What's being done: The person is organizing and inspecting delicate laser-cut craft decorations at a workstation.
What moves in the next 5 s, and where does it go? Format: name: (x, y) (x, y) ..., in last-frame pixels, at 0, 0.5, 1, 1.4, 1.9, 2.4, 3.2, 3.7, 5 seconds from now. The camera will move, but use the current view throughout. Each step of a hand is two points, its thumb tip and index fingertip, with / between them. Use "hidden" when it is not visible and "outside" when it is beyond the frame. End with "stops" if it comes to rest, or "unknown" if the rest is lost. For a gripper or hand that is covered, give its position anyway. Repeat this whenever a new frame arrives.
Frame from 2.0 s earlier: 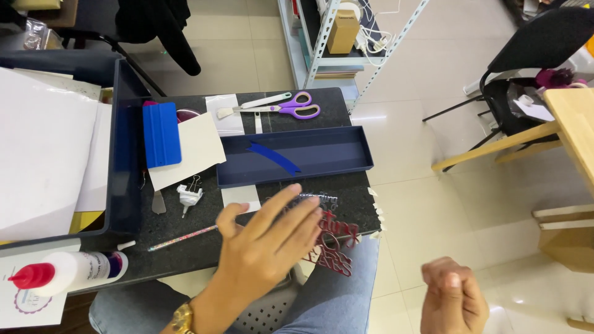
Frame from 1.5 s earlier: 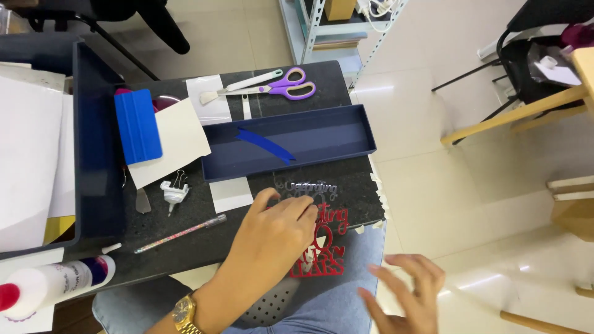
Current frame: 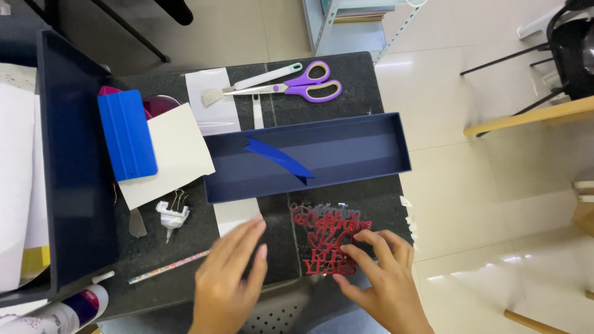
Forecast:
red "Celebrating 40 Years" cutout: (330, 240) (323, 228) (323, 228) (326, 228) (328, 228) (319, 250) (317, 250) (317, 252) (313, 264)
left hand: (264, 247)/(265, 225) (294, 256)/(293, 235) (314, 253)/(313, 226) (322, 258)/(323, 220) (322, 263)/(331, 223) (311, 286)/(320, 245) (309, 289)/(304, 278) (305, 281)/(312, 284) (321, 278)/(322, 277)
right hand: (335, 273)/(344, 250) (331, 259)/(337, 235) (331, 260)/(338, 236) (331, 259)/(338, 236) (330, 260)/(339, 237) (371, 281)/(370, 284) (352, 281)/(338, 273) (333, 282)/(329, 282) (337, 280)/(333, 276)

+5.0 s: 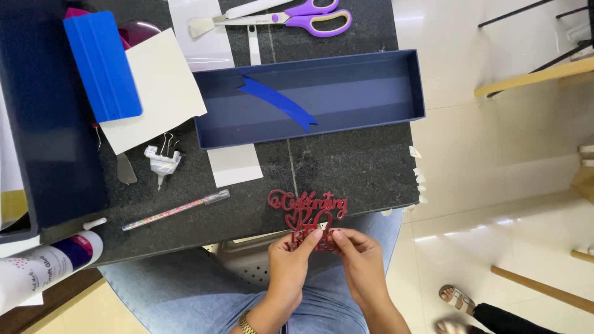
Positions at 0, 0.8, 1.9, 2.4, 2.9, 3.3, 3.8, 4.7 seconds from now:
red "Celebrating 40 Years" cutout: (311, 218) (317, 223) (337, 256) (338, 293) outside outside outside outside
left hand: (319, 232)/(320, 231) (311, 231)/(317, 229) (320, 261)/(320, 253) (317, 282)/(322, 276) outside outside outside outside/(305, 325)
right hand: (336, 234)/(332, 230) (336, 226)/(332, 230) (336, 256)/(333, 246) (342, 291)/(343, 288) outside/(347, 314) outside outside outside

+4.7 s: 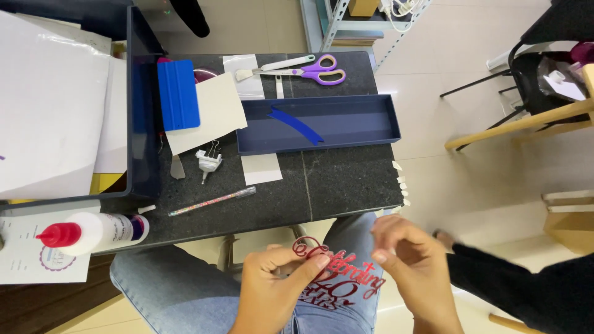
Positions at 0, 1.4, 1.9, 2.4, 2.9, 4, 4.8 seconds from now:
red "Celebrating 40 Years" cutout: (336, 276) (309, 262) (306, 262) (310, 267) (316, 257) (309, 229) (320, 238)
left hand: (326, 261)/(327, 256) (319, 258)/(264, 194) (317, 258)/(261, 198) (324, 263)/(276, 202) (325, 263)/(277, 197) (296, 244)/(260, 195) (312, 260)/(250, 202)
right hand: (371, 252)/(389, 255) (338, 281)/(337, 239) (354, 264)/(353, 245) (341, 258)/(341, 253) (349, 246)/(351, 222) (333, 253)/(334, 257) (340, 269)/(339, 254)

